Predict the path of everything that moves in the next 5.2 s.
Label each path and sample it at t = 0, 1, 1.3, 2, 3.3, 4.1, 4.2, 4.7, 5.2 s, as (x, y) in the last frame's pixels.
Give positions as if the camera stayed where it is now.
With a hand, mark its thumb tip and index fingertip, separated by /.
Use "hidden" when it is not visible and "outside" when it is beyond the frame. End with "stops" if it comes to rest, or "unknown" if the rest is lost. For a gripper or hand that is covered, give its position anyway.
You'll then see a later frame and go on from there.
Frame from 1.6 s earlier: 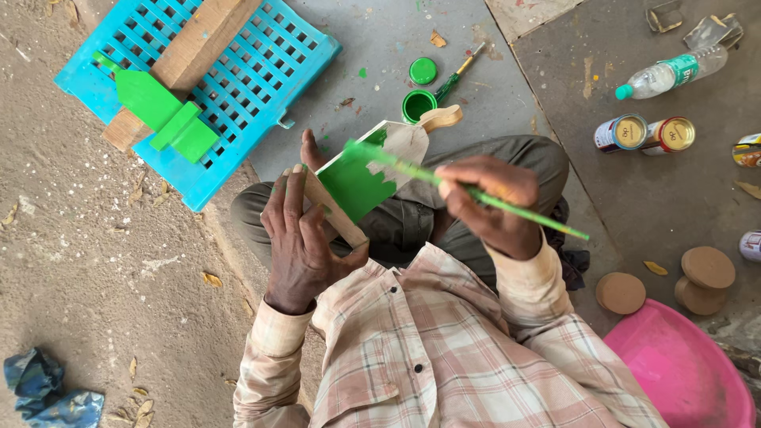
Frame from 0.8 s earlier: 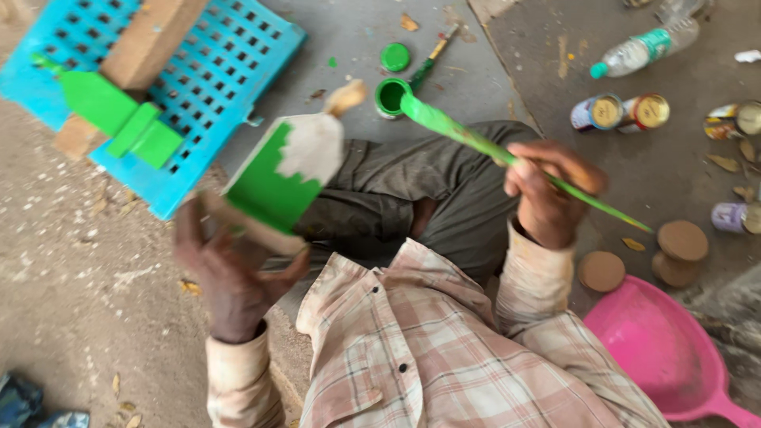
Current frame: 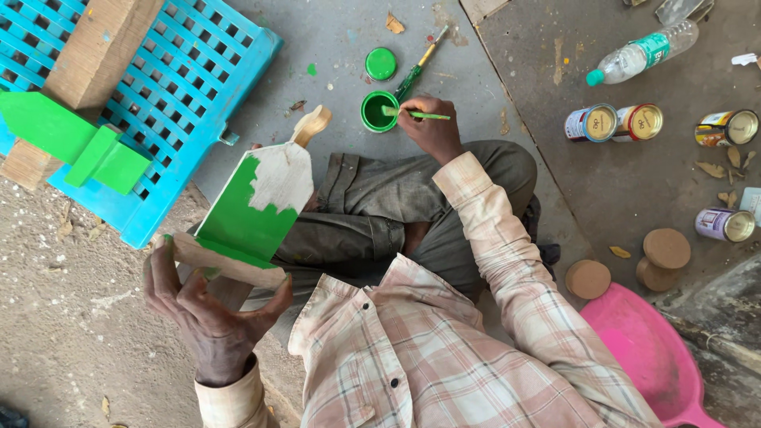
partly green wooden toy with bare crossbar: (256, 204) (260, 202) (276, 196) (295, 193) (295, 189) stops
long green paintbrush: (416, 114) (464, 125) (478, 144) (440, 187) (445, 210) (442, 243) (458, 246) (487, 199) (465, 239)
left hand: (281, 272)/(200, 261) (285, 268)/(210, 262) (300, 268)/(222, 257) (318, 261)/(242, 258) (315, 259)/(241, 255) stops
right hand: (394, 105)/(399, 103) (451, 112)/(450, 110) (472, 139)/(468, 134) (459, 188)/(454, 176) (441, 213)/(438, 201) (431, 239)/(425, 230) (446, 249)/(438, 240) (474, 199)/(470, 182) (452, 233)/(447, 226)

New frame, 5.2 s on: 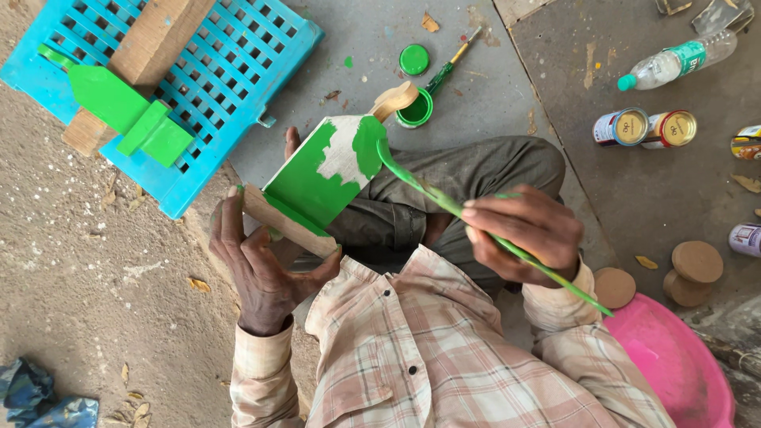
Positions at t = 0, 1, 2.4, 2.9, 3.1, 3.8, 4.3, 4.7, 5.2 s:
partly green wooden toy with bare crossbar: (326, 171) (330, 168) (346, 168) (349, 168) (352, 168) (353, 166) (352, 167) (348, 168) (346, 168)
long green paintbrush: (487, 229) (500, 197) (488, 196) (455, 234) (467, 204) (471, 204) (468, 190) (485, 200) (452, 204)
left hand: (337, 243)/(269, 226) (342, 239)/(272, 221) (348, 238)/(292, 214) (351, 239)/(297, 217) (351, 239)/(300, 213) (351, 237)/(301, 213) (351, 235)/(299, 212) stops
right hand: (474, 224)/(470, 214) (493, 198)/(488, 187) (466, 194)/(463, 180) (428, 233)/(421, 218) (452, 206)/(444, 190) (458, 209)/(449, 196) (459, 192)/(457, 179) (482, 193)/(480, 179) (444, 201)/(445, 190)

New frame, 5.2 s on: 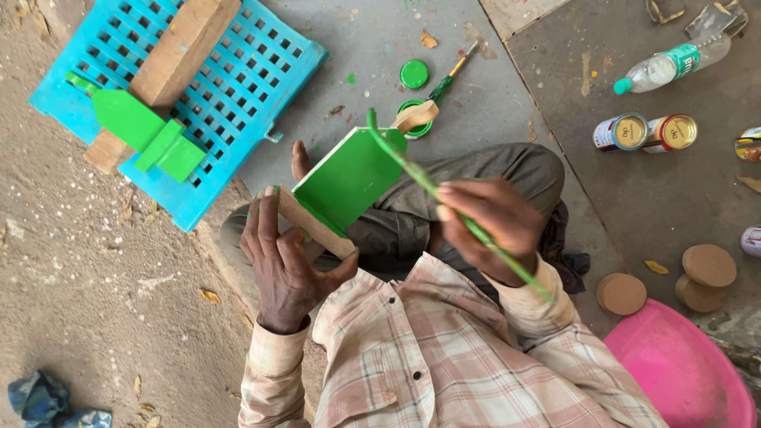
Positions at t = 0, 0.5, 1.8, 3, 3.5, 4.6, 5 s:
partly green wooden toy with bare crossbar: (351, 180) (350, 180) (347, 176) (351, 174) (341, 173) (288, 170) (293, 166)
long green paintbrush: (454, 210) (450, 224) (467, 220) (469, 246) (480, 251) (509, 202) (502, 197)
left hand: (353, 245)/(300, 223) (352, 246)/(299, 224) (349, 243)/(294, 222) (352, 242)/(300, 228) (348, 238)/(288, 224) (263, 240)/(304, 191) (273, 239)/(306, 187)
right hand: (446, 209)/(447, 196) (434, 217)/(431, 203) (451, 215)/(449, 197) (449, 241)/(447, 228) (474, 248)/(473, 236) (529, 213)/(519, 194) (527, 207)/(513, 190)

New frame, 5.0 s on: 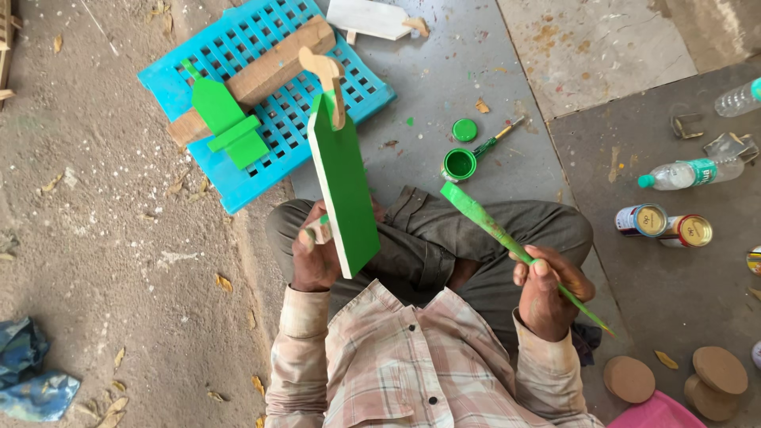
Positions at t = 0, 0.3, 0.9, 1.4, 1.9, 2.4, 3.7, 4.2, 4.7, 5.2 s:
partly green wooden toy with bare crossbar: (342, 178) (349, 179) (353, 164) (383, 161) (403, 177) (431, 179) (407, 174) (387, 165) (344, 135) (362, 157)
long green paintbrush: (523, 254) (525, 247) (541, 231) (526, 211) (483, 91) (484, 77) (467, 80) (531, 119) (542, 179) (540, 191)
left hand: (307, 236)/(346, 201) (326, 248)/(344, 195) (339, 220)/(353, 182) (382, 224)/(369, 184) (399, 249)/(371, 181) (434, 254)/(391, 182) (370, 140)/(404, 111) (329, 146)/(326, 120) (278, 149)/(257, 141) (281, 198)/(287, 196)
right hand: (546, 268)/(535, 250) (555, 262)/(539, 242) (562, 265)/(547, 240) (509, 247)/(511, 224) (458, 113)/(468, 99) (454, 103)/(473, 93) (440, 112)/(462, 101) (513, 144)/(530, 137) (576, 190)/(552, 161) (560, 203)/(548, 189)

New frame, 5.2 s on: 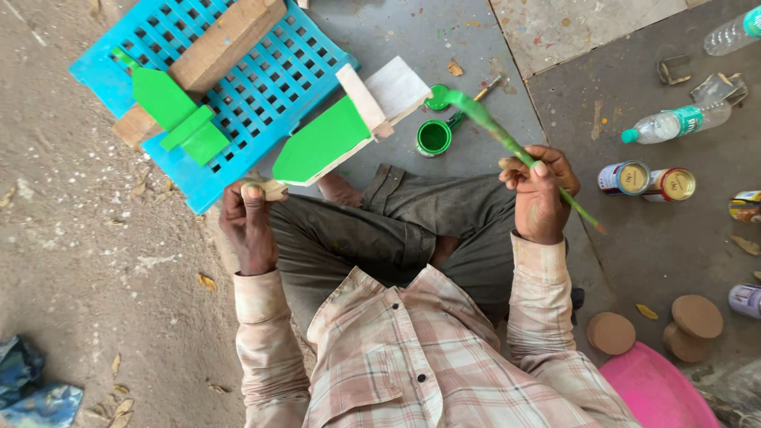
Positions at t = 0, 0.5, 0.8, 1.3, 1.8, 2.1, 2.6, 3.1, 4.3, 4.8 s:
partly green wooden toy with bare crossbar: (333, 136) (318, 147) (325, 154) (320, 162) (322, 165) (323, 166) (318, 162) (310, 161) (308, 216) (308, 214)
long green paintbrush: (521, 155) (518, 159) (516, 164) (477, 164) (465, 171) (462, 175) (478, 177) (509, 168) (459, 240) (464, 250)
left hand: (252, 189)/(259, 186) (257, 200)/(268, 198) (256, 205)/(264, 199) (248, 213)/(252, 203) (249, 218)/(253, 208) (250, 218)/(254, 209) (247, 220)/(249, 207) (240, 223)/(241, 208) (206, 274)/(200, 255) (205, 275)/(198, 255)
right hand: (542, 166)/(530, 151) (517, 153)/(513, 147) (503, 154)/(503, 147) (466, 161)/(468, 152) (457, 170)/(451, 159) (456, 173)/(447, 164) (472, 177)/(464, 169) (494, 171)/(493, 160) (451, 244)/(454, 229) (456, 243)/(455, 237)

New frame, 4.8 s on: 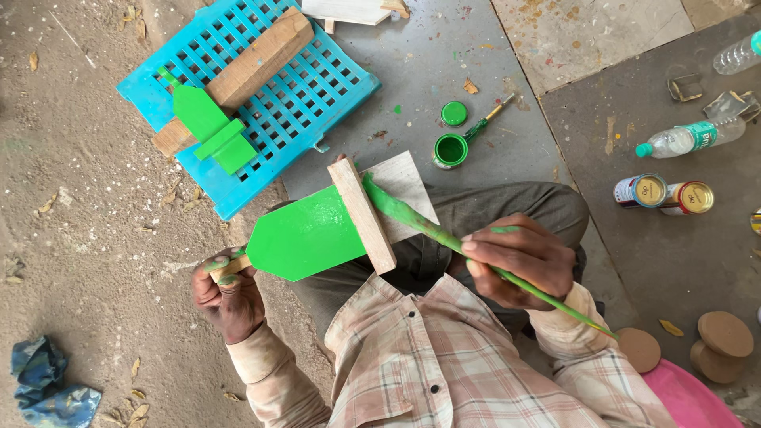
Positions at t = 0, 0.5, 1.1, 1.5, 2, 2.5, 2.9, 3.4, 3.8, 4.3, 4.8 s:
partly green wooden toy with bare crossbar: (327, 225) (323, 231) (313, 237) (304, 249) (301, 254) (302, 255) (302, 257) (301, 258) (302, 259) (303, 254) (297, 259)
long green paintbrush: (482, 256) (482, 255) (484, 255) (483, 247) (489, 254) (484, 251) (483, 264) (503, 264) (503, 273) (480, 269) (507, 301)
left hand: (227, 281)/(220, 261) (221, 283)/(217, 264) (211, 287)/(204, 268) (202, 292)/(194, 270) (199, 294)/(193, 273) (200, 293)/(194, 271) (203, 292)/(196, 271) (199, 295)/(194, 274) (200, 295)/(194, 273) (202, 291)/(197, 270) (195, 293)/(190, 271)
right hand: (473, 250)/(473, 242) (471, 251)/(472, 244) (468, 254)/(472, 241) (473, 254)/(476, 238) (470, 255)/(468, 244) (474, 259)/(472, 244) (471, 272)/(469, 260) (483, 263)/(482, 248) (478, 268)/(477, 255) (458, 267)/(459, 255) (485, 297)/(483, 281)

